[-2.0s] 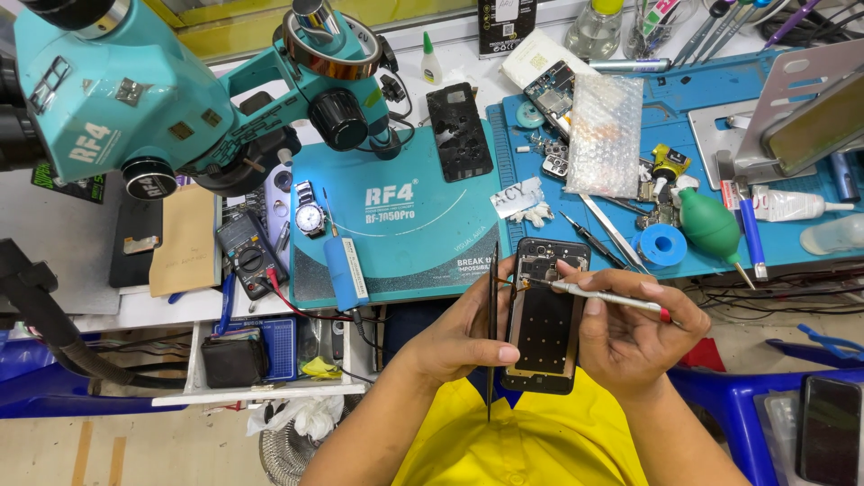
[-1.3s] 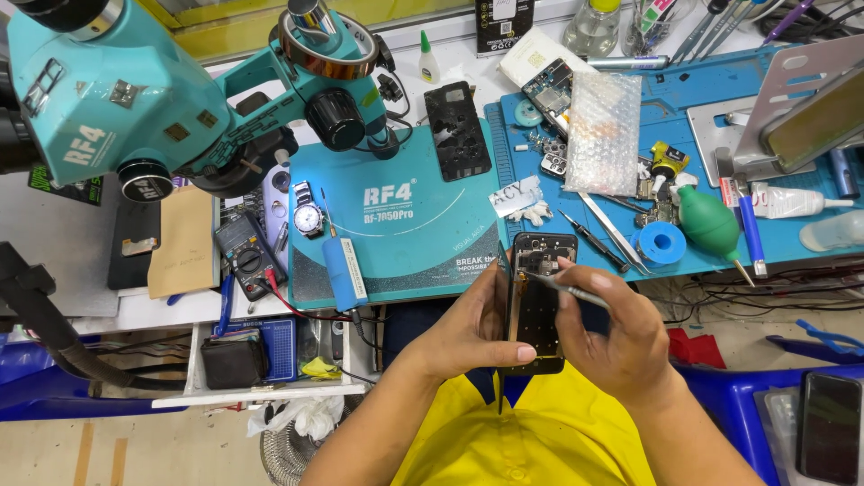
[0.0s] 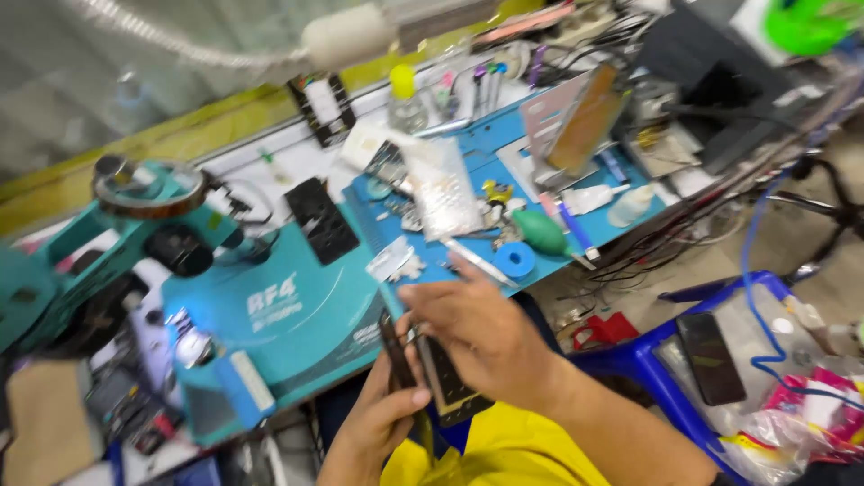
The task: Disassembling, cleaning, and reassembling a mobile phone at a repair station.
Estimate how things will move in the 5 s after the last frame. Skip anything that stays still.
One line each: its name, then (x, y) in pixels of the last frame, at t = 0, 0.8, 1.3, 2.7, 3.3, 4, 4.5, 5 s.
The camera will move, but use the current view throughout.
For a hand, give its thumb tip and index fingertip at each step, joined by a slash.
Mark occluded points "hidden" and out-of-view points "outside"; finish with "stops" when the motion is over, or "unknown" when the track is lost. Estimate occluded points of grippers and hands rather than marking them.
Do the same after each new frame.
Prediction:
opened black phone with attached back cover: (440, 375) (435, 378) (429, 346) (405, 339) (422, 346) (436, 348) (436, 334) (426, 332)
silver screwdriver with red cap: (473, 262) (486, 258) (494, 256) (462, 244) stops
green rubber air blower: (541, 231) (541, 231) (541, 231) (522, 257) (408, 284) (437, 287) (453, 267) (512, 243)
left hand: (428, 389)/(415, 324) (420, 391)/(403, 320) (407, 369)/(400, 307) (382, 369)/(389, 302) (392, 382)/(394, 312) (388, 395)/(410, 300) (388, 385)/(408, 290) (383, 375)/(402, 286)
right hand: (429, 325)/(405, 291) (422, 337)/(400, 303) (483, 266)/(517, 210) (580, 208)/(518, 231) (485, 210)/(399, 275) (491, 195)/(430, 281) (518, 194)/(436, 271) (567, 172)/(504, 230)

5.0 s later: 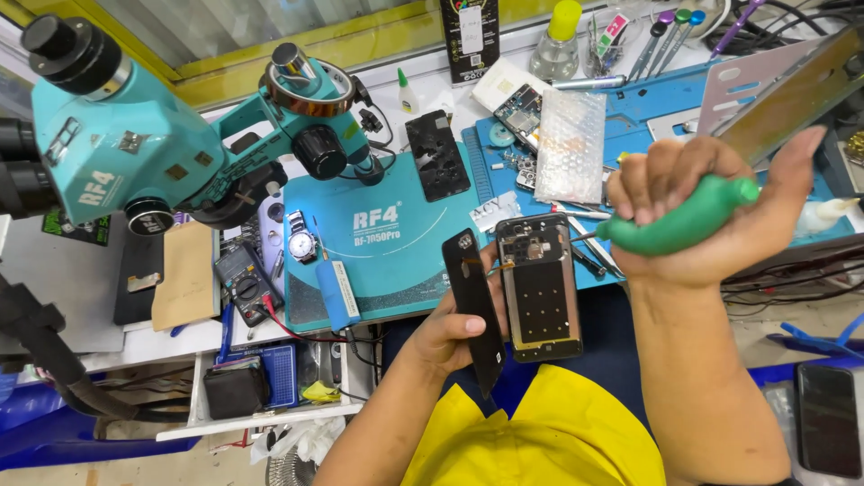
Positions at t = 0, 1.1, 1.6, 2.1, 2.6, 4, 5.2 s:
opened black phone with attached back cover: (536, 289) (313, 351) (361, 320) (391, 321) (382, 317) (417, 277) (412, 274)
green rubber air blower: (682, 219) (614, 201) stops
white glue tube: (752, 198) (752, 198) (752, 198) hidden hidden (460, 265) (458, 270)
left hand: (486, 317)/(517, 237) (244, 417)/(262, 362) (293, 379)/(307, 346) (329, 370)/(346, 330) (321, 369)/(340, 326) (376, 306)/(392, 271) (371, 299)/(381, 261)
right hand: (811, 145)/(682, 201) (496, 253)/(509, 270) (753, 223)/(755, 194) (748, 219)/(715, 189) (719, 221)/(720, 177) (470, 270)/(470, 269) (482, 274)/(487, 277)

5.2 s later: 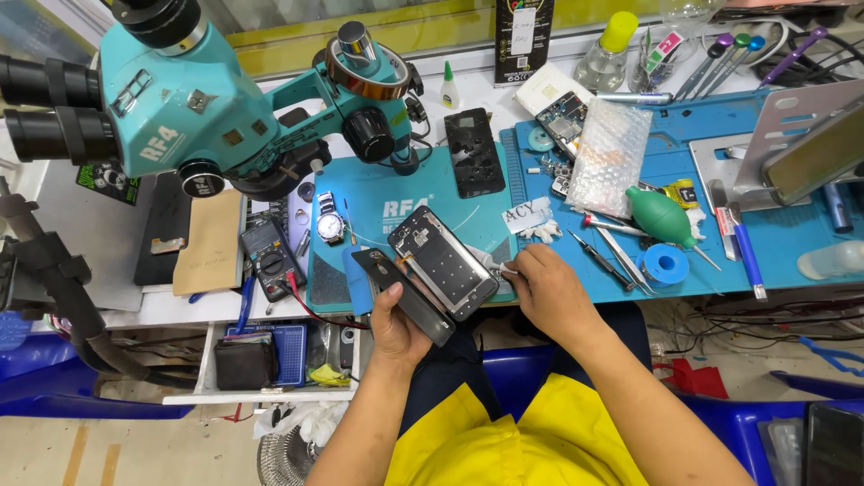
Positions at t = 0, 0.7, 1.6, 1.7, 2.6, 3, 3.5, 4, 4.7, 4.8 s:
opened black phone with attached back cover: (440, 265) (397, 279) (444, 230) (424, 234) (339, 284) (325, 292) (341, 289) (378, 296) (431, 278) (433, 279)
green rubber air blower: (660, 216) (660, 216) (660, 216) (660, 216) (660, 216) (660, 216) (660, 216) (660, 216) (642, 206) (642, 202)
white glue tube: (489, 265) (445, 257) (654, 239) (605, 237) (457, 258) stops
white paper label marked ACY: (528, 215) (528, 215) (528, 215) (528, 215) (524, 216) (527, 227) (628, 157) stops
left hand: (398, 284)/(409, 248) (335, 327)/(346, 307) (384, 283)/(402, 250) (359, 296)/(377, 256) (262, 368)/(279, 313) (259, 370)/(274, 308) (270, 362)/(291, 308) (309, 362)/(330, 321) (370, 330)/(388, 306) (373, 328)/(390, 305)
right hand: (510, 272)/(515, 275) (464, 272)/(458, 246) (669, 216)/(616, 212) (597, 230)/(596, 222) (538, 241)/(532, 217) (540, 218)/(539, 214) (625, 174)/(624, 150) (574, 213)/(557, 210) (657, 233)/(658, 206) (632, 233)/(626, 227)

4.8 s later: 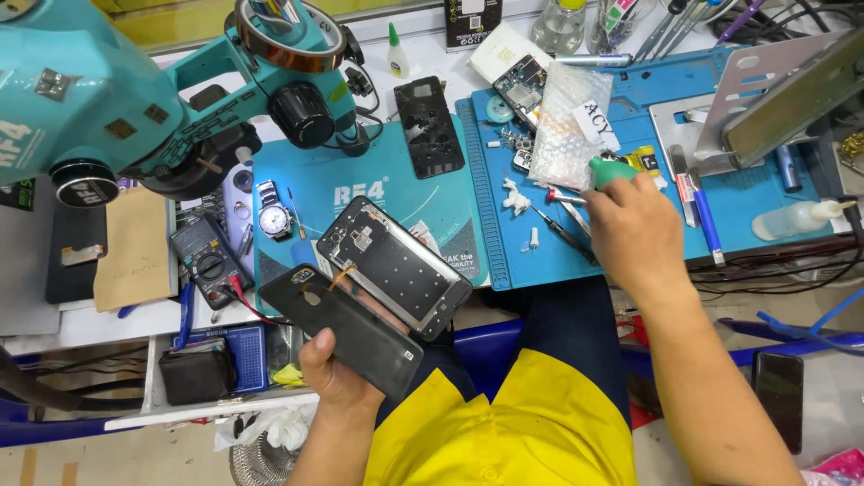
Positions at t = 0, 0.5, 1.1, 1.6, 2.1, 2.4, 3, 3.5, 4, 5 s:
opened black phone with attached back cover: (391, 269) (381, 268) (379, 270) (387, 257) (408, 233) (407, 229) (407, 228) (407, 228) (415, 230) (479, 244)
silver screwdriver with red cap: (570, 197) (570, 161) (541, 158) (558, 151) (556, 192) (555, 204) (556, 211) (555, 214) (508, 235) (569, 252)
left hand: (329, 330)/(346, 301) (321, 330)/(339, 298) (319, 331)/(337, 292) (341, 308)/(350, 278) (356, 271)/(373, 223) (354, 267)/(368, 232) (352, 268)/(367, 219) (355, 268)/(368, 218) (400, 278)/(402, 228) (495, 273)/(457, 224)
right hand: (597, 201)/(592, 196) (568, 176)/(579, 163) (540, 165)/(554, 132) (564, 158)/(595, 114) (564, 189)/(605, 147) (562, 202)/(601, 157) (564, 206)/(600, 161) (558, 212)/(596, 165) (500, 246)/(518, 195) (573, 251)/(576, 211)

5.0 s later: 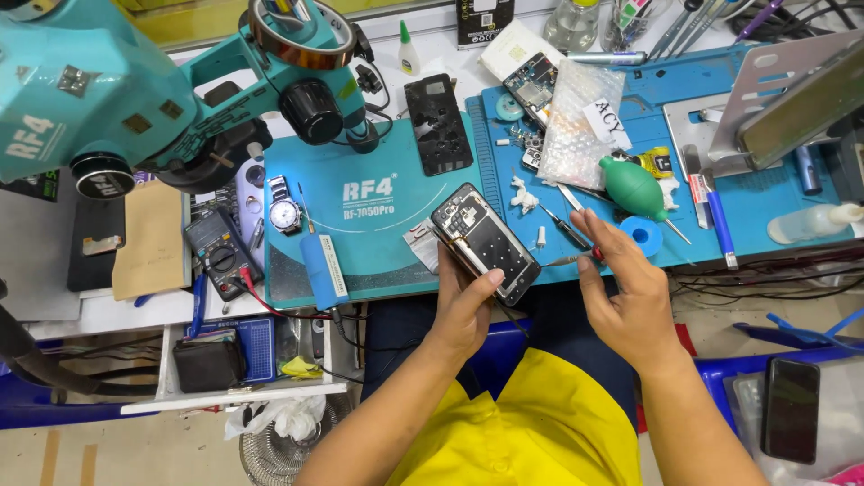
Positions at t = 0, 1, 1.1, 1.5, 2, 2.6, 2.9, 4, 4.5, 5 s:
opened black phone with attached back cover: (485, 246) (482, 241) (482, 240) (489, 246) (371, 249) (386, 241) (425, 230) (435, 213) stops
silver screwdriver with red cap: (574, 257) (568, 255) (568, 255) (576, 210) stops
white glue tube: (423, 246) (423, 246) (423, 246) (423, 246) (499, 234) (619, 216) (699, 218) (560, 306) (558, 304) (550, 305)
left hand: (500, 275)/(464, 225) (500, 265)/(463, 223) (500, 264)/(463, 222) (487, 275)/(462, 228) (327, 302)/(336, 242) (316, 304)/(338, 250) (373, 284)/(380, 256) (428, 301)/(426, 238) (432, 301)/(424, 235) (431, 295)/(415, 219)
right hand: (580, 255)/(582, 215) (575, 258)/(580, 217) (572, 257)/(575, 220) (574, 224)/(582, 192) (451, 278)/(444, 222) (576, 216)/(589, 208) (757, 198)/(662, 196) (557, 288)/(581, 313) (555, 286)/(575, 306) (549, 287)/(570, 307)

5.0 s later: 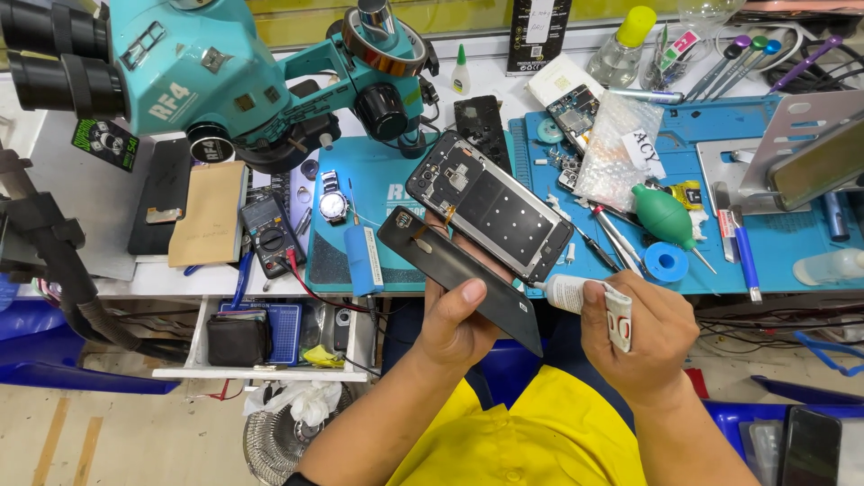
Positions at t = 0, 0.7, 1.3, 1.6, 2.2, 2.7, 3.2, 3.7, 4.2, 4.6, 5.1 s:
opened black phone with attached back cover: (487, 211) (485, 211) (488, 214) (490, 216) (491, 219) (492, 222) (491, 222) (494, 224) (502, 231) (508, 237) (517, 246)
white glue tube: (590, 301) (598, 300) (607, 295) (616, 290) (627, 288) (642, 280) (652, 274) (653, 274) (653, 274) stops
left hand: (478, 283)/(467, 215) (474, 284)/(477, 241) (468, 284)/(474, 242) (465, 283)/(476, 246) (461, 290)/(466, 237) (458, 294)/(467, 252) (458, 297)/(465, 264) (458, 299)/(465, 266) (466, 305)/(476, 278) (471, 308)/(482, 276) (481, 313)/(492, 274)
right hand: (587, 289)/(603, 312) (605, 282)/(600, 305) (606, 283)/(615, 305) (626, 277)/(617, 294) (625, 275)/(644, 310) (640, 268)/(658, 305) (655, 260)/(669, 300) (654, 260)/(670, 300) (654, 261)/(667, 298) (650, 264)/(659, 296) (647, 265)/(657, 293)

